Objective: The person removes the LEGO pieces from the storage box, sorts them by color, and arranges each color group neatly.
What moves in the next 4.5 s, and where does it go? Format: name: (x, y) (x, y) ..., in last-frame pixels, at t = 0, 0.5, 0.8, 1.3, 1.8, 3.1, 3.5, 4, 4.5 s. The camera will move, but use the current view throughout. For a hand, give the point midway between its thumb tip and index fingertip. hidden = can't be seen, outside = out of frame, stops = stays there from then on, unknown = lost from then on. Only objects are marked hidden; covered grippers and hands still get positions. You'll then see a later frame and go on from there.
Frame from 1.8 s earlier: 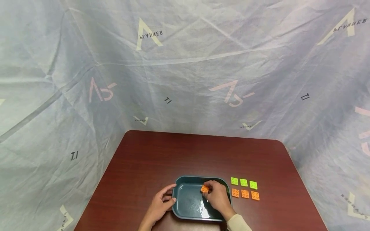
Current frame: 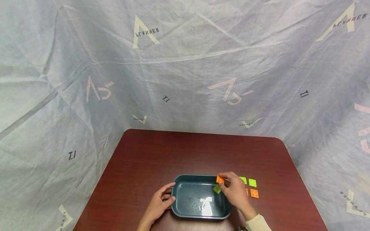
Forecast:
orange square LEGO piece: (220, 180) (229, 180) (234, 180) (245, 182) (256, 184) (265, 193) stops
right hand: (219, 181) (229, 181) (235, 180) (246, 183) (257, 186) (265, 195) (265, 195) (265, 193) (263, 189)

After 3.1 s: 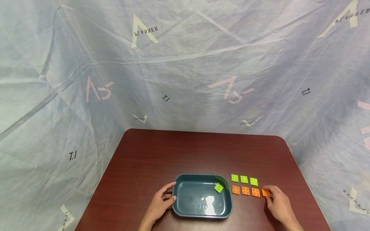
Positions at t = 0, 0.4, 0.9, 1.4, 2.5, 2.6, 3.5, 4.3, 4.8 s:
right hand: (266, 194) (267, 194) (266, 192) (264, 188) (241, 184) (238, 183) (218, 185) (214, 185) (213, 185)

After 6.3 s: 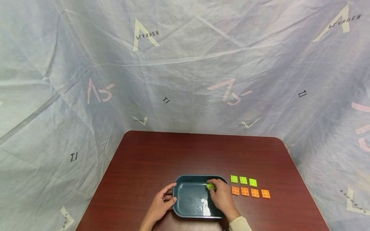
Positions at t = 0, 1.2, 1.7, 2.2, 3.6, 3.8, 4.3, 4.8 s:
lime green square LEGO piece: (210, 187) (216, 182) (220, 183) (229, 180) (256, 178) (258, 178) (265, 180) (264, 183)
right hand: (209, 186) (216, 183) (220, 184) (231, 182) (258, 178) (261, 178) (268, 181) (267, 184)

